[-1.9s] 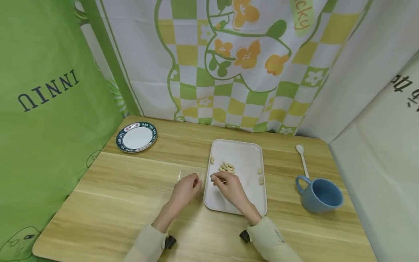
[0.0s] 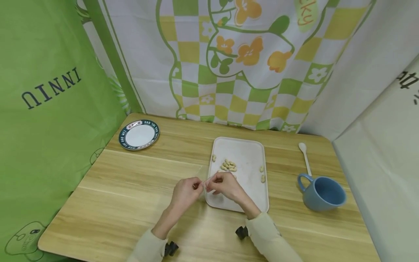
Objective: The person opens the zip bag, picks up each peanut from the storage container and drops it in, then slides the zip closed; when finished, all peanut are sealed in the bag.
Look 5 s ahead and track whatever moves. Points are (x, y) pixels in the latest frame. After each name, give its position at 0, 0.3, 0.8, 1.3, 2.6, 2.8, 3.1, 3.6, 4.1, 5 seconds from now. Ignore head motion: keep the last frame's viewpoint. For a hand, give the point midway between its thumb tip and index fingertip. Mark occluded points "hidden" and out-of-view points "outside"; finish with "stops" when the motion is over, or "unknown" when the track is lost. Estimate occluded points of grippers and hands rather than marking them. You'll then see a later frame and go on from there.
clear plastic zip bag: (204, 182) (203, 183) (206, 186) (208, 186) (206, 184) (203, 182) (200, 177) (201, 176) stops
peanut in shell: (262, 169) (262, 169) (262, 169) (262, 169) (262, 169) (262, 169) (262, 169) (261, 168) (261, 168) (232, 159)
left hand: (206, 185) (199, 176) (209, 183) (213, 183) (214, 181) (211, 178) (208, 174) (209, 174) (209, 174) (210, 170)
right hand: (211, 184) (215, 186) (214, 178) (213, 177) (207, 179) (211, 175) (244, 160) (264, 165) (263, 165) (234, 158)

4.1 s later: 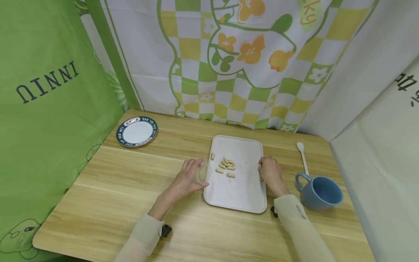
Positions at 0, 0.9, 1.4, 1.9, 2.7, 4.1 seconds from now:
peanut in shell: (260, 167) (232, 157) (212, 161) (208, 164) hidden hidden
right hand: (262, 164) (234, 157) (217, 162) (214, 166) (253, 158) (263, 176)

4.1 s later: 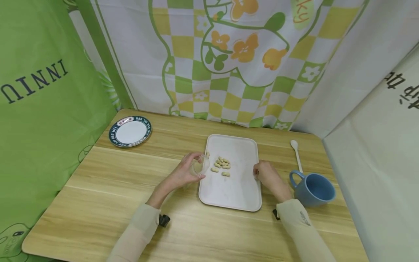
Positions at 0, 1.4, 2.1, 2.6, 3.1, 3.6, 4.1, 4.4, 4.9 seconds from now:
peanut in shell: (256, 175) (207, 158) (200, 162) hidden hidden hidden hidden hidden hidden
right hand: (257, 175) (212, 158) (207, 161) (218, 149) (211, 150) (212, 157) (210, 155) (211, 153) (211, 148)

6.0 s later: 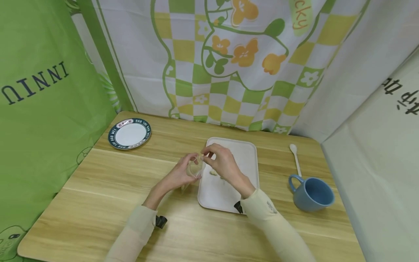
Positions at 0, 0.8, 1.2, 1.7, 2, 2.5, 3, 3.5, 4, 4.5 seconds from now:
peanut in shell: (213, 172) (213, 172) (213, 172) (213, 172) (213, 172) (213, 167) (213, 161) (214, 156) (206, 154) (199, 161)
right hand: (205, 155) (207, 156) (218, 161) (214, 171) (214, 171) (215, 172) (217, 168) (217, 155) (210, 154) (204, 162)

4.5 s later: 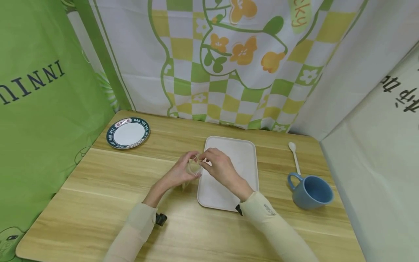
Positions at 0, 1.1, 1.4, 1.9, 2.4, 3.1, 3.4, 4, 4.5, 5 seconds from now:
peanut in shell: (223, 176) (223, 176) (223, 176) (224, 175) (221, 162) (206, 155) (199, 158) hidden hidden hidden
right hand: (203, 161) (225, 166) (227, 173) (228, 175) (223, 161) (210, 154) (203, 157) (206, 152) (223, 156) (227, 161)

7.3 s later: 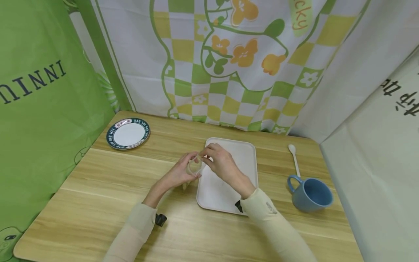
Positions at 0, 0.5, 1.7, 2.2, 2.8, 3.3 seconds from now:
peanut in shell: hidden hidden (224, 171) (222, 159) (208, 151) (197, 159)
right hand: (204, 158) (212, 154) (227, 171) (225, 159) (213, 152) (203, 160)

